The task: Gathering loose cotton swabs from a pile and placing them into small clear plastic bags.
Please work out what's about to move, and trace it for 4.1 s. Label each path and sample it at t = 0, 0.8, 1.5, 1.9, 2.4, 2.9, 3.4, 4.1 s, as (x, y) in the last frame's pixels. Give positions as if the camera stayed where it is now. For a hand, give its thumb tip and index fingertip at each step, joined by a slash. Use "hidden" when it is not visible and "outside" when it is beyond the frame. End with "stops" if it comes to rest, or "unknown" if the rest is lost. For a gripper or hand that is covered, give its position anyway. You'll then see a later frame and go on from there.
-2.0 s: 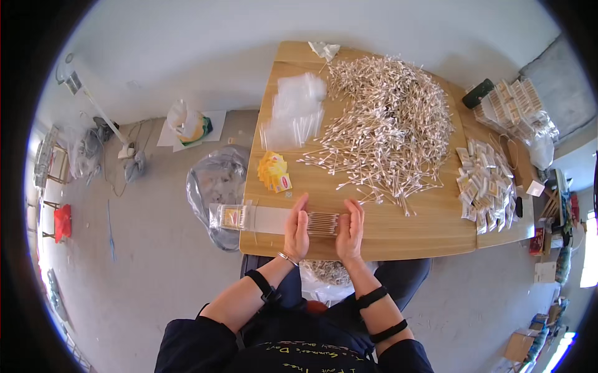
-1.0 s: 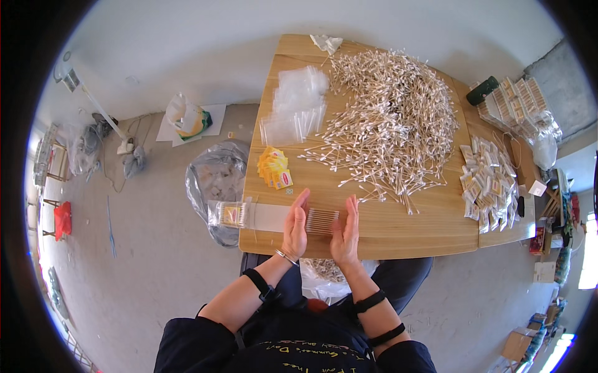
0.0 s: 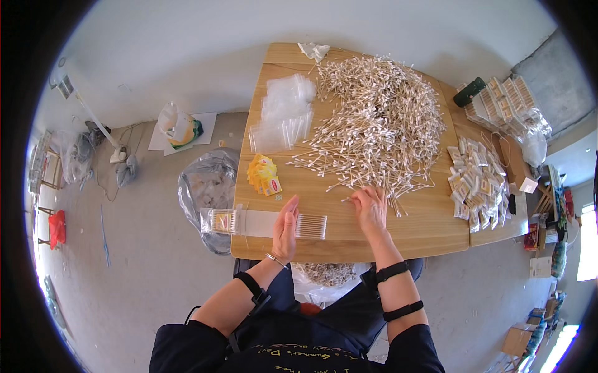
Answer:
single cotton swab: (353, 198) (337, 204) (325, 207) (318, 210) (325, 227) (330, 236) (330, 243) (330, 238)
left hand: (286, 212)/(293, 198) (280, 205)/(288, 193) (288, 206)/(294, 194) (305, 207)/(306, 195) (317, 224)/(320, 225) (328, 240)/(333, 242) (325, 237)/(332, 240) (323, 237)/(325, 231)
right hand: (354, 200)/(354, 195) (346, 212)/(343, 203) (323, 209)/(322, 205) (326, 213)/(326, 210) (320, 236)/(316, 236) (329, 247)/(319, 250) (327, 253)/(319, 253) (344, 237)/(341, 243)

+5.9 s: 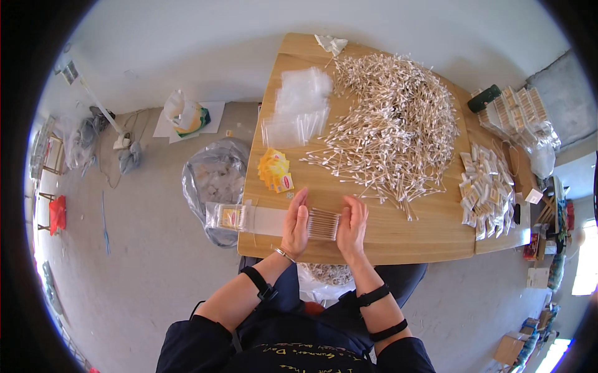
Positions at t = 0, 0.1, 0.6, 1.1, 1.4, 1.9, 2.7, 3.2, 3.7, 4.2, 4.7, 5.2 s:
left hand: (302, 206)/(305, 190) (306, 209)/(309, 191) (303, 209)/(306, 192) (303, 210)/(308, 195) (303, 212)/(308, 196) (305, 213)/(306, 196) (302, 212)/(307, 196) (305, 209)/(309, 193) (309, 250)/(310, 227) (318, 262)/(316, 232) (321, 263)/(316, 228) (327, 260)/(314, 223)
right hand: (341, 213)/(338, 202) (343, 214)/(345, 200) (330, 215)/(330, 201) (343, 213)/(342, 198) (330, 217)/(328, 204) (324, 214)/(323, 202) (320, 237)/(338, 208) (306, 243)/(330, 209) (304, 244)/(330, 207) (307, 239)/(329, 207) stops

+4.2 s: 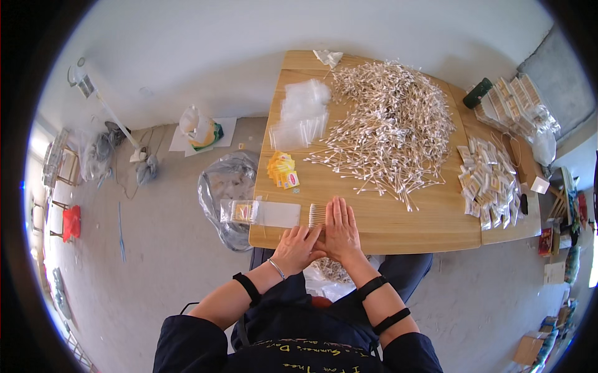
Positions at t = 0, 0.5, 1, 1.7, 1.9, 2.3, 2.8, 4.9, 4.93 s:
row of aligned cotton swabs: (320, 215) (320, 213) (320, 212) (321, 212) (323, 218) (324, 217) (322, 218) (280, 218) (280, 218)
left hand: (324, 255)/(321, 225) (327, 256)/(321, 222) (332, 252)/(319, 218) (334, 248)/(319, 214) (335, 241)/(318, 209) (333, 237)/(319, 208) (315, 229)/(317, 204) (266, 206)/(273, 192) (266, 205)/(273, 192)
right hand: (314, 234)/(333, 203) (316, 234)/(333, 202) (317, 233)/(333, 202) (318, 234)/(333, 203) (321, 235)/(333, 203) (321, 235)/(334, 203) (315, 237)/(332, 204) (273, 236)/(290, 211) (273, 235)/(290, 210)

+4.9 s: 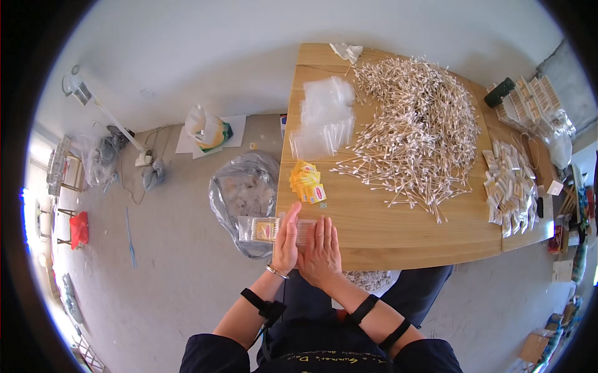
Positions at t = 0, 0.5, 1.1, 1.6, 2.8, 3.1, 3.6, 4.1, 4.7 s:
row of aligned cotton swabs: (305, 233) (301, 233) (290, 232) (289, 230) (292, 230) (290, 230) (279, 231) hidden hidden
small clear bag with yellow label: (261, 229) (261, 229) (272, 230) (273, 230) (273, 229) (272, 229) (270, 230) stops
left hand: (290, 223)/(296, 205) (293, 226)/(296, 208) (266, 222)/(266, 207) (263, 223)/(265, 205) (259, 219)/(265, 206) (251, 216)/(265, 205) (254, 217)/(266, 204) (270, 241)/(276, 238) (273, 226)/(277, 225)
right hand: (297, 251)/(315, 224) (297, 252)/(312, 223) (284, 257)/(303, 225) (279, 252)/(295, 223) (289, 239)/(301, 215) (297, 223)/(307, 198) (283, 223)/(288, 201) (279, 222)/(281, 202) (278, 224)/(276, 206)

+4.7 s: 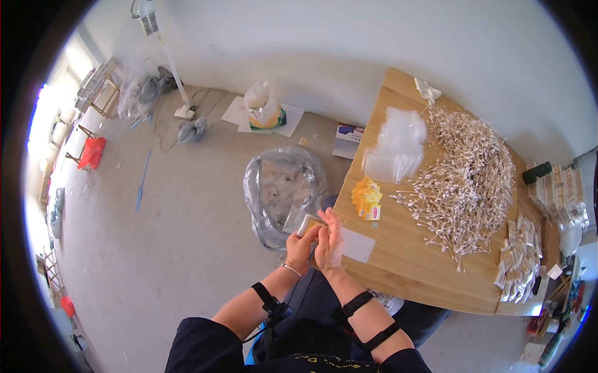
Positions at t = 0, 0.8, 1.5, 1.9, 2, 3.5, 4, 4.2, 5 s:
small clear bag with yellow label: (312, 228) (309, 226) (307, 225) (308, 226) (308, 226) (310, 225) (313, 226) (319, 224) (291, 223)
left hand: (317, 227)/(320, 227) (314, 231)/(316, 231) (314, 226)/(317, 224) (317, 230)/(318, 227) (312, 229)/(315, 228) (314, 229)/(310, 220) (309, 213)/(311, 220) (316, 215)/(314, 221) (282, 208)/(282, 212)
right hand: (325, 228)/(328, 210) (323, 225)/(327, 210) (321, 224)/(324, 210) (320, 223)/(323, 209) (320, 223)/(324, 210) (320, 219)/(324, 209) (323, 217)/(326, 210) (325, 220)/(329, 209) (316, 212)/(335, 197)

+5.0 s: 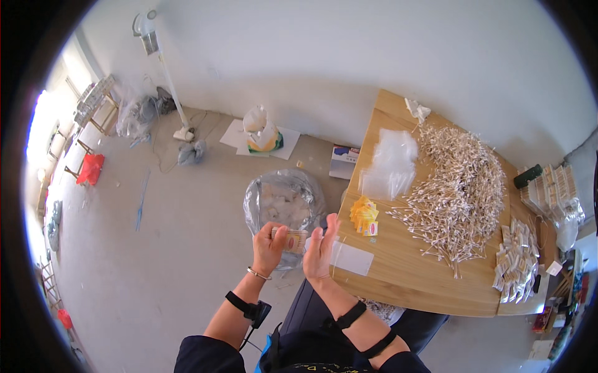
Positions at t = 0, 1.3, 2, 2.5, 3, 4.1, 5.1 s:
small clear bag with yellow label: (293, 242) (395, 311) (400, 305) (398, 307) (398, 310) (400, 308) (385, 283)
left hand: (284, 228)/(284, 232) (400, 325)/(407, 317) (404, 316)/(412, 307) (401, 315)/(404, 309) (394, 317)/(401, 307) (389, 313)/(400, 302) (386, 285)/(388, 275)
right hand: (316, 230)/(333, 215) (413, 311)/(392, 289) (412, 312)/(416, 311) (411, 315)/(416, 315) (411, 323)/(417, 323) (418, 313)/(421, 302) (393, 286)/(394, 284)

